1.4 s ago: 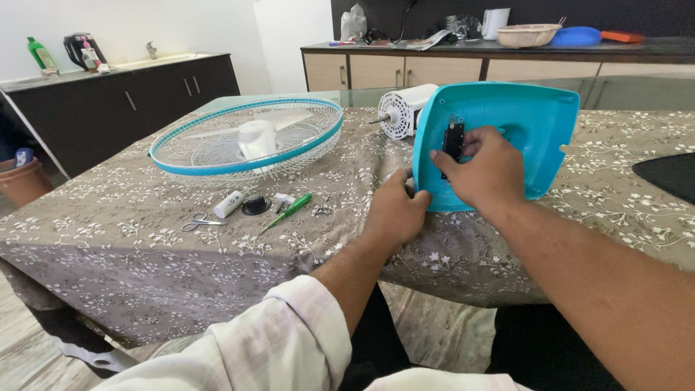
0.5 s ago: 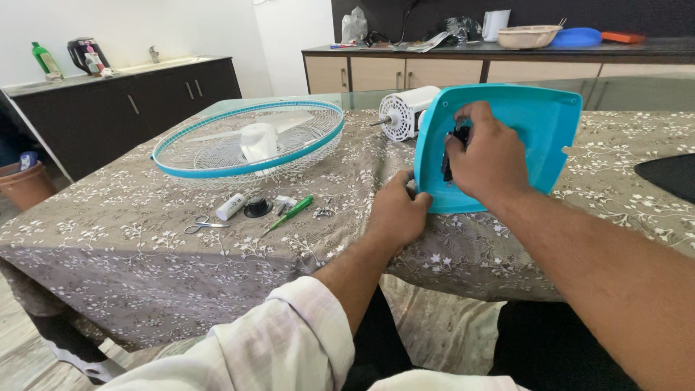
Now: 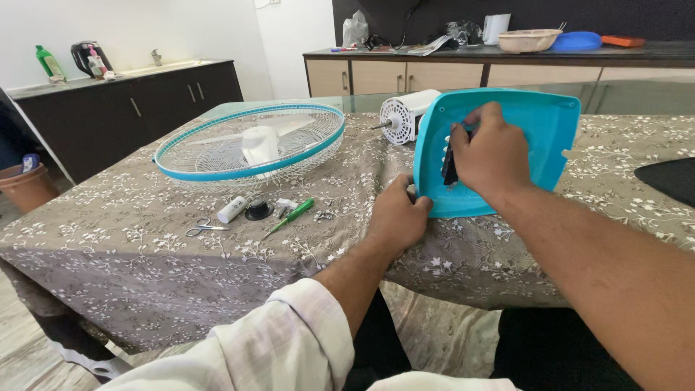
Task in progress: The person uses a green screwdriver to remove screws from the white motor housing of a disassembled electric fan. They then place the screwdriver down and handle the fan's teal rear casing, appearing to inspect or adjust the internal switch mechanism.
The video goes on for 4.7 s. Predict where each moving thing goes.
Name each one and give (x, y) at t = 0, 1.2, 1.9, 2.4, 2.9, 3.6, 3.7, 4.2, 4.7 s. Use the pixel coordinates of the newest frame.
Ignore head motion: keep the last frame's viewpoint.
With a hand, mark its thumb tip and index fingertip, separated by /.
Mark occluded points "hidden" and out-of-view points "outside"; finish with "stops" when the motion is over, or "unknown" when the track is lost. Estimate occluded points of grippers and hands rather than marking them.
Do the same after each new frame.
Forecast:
right hand: (455, 128)/(473, 122) (444, 165)/(458, 121) (437, 195)/(458, 195) (443, 193)/(456, 196) (450, 166)/(476, 156) (450, 132)/(459, 120) (449, 134)/(458, 120) (450, 136)/(456, 122) (445, 171)/(474, 152)

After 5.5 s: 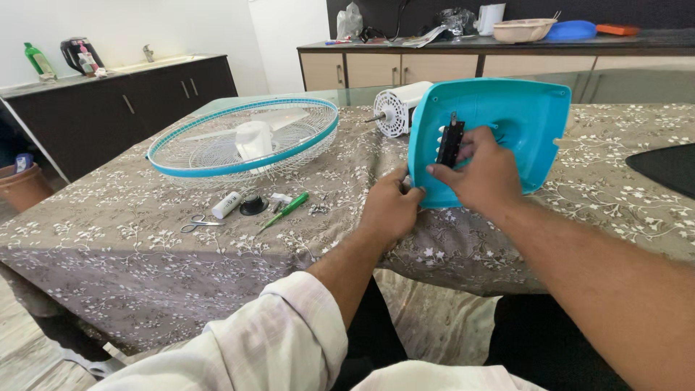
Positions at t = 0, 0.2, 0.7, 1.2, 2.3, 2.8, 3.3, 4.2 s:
left hand: (423, 190)/(419, 170) (423, 190)/(412, 162) stops
right hand: (430, 170)/(465, 141) (435, 182)/(475, 155) (437, 160)/(464, 131) (436, 165)/(457, 132) (438, 158)/(467, 114) (444, 144)/(456, 111) (443, 147)/(454, 114) (447, 173)/(500, 121)

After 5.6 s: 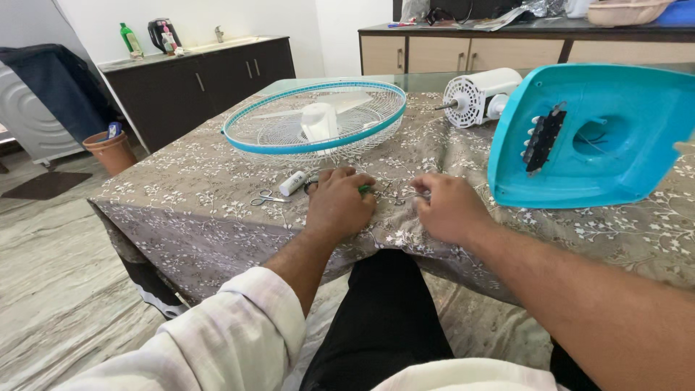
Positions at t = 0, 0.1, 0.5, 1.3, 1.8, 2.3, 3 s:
left hand: (371, 199)/(372, 183) (365, 196)/(370, 182) (377, 201)/(388, 180) (370, 197)/(377, 175) (362, 189)/(364, 172) (366, 184)/(362, 180) (376, 187)/(370, 181)
right hand: (415, 199)/(414, 185) (425, 197)/(418, 184) (407, 207)/(397, 198) (415, 207)/(414, 202) (413, 207)/(417, 206) (453, 157)/(455, 170) (598, 209)/(609, 217)

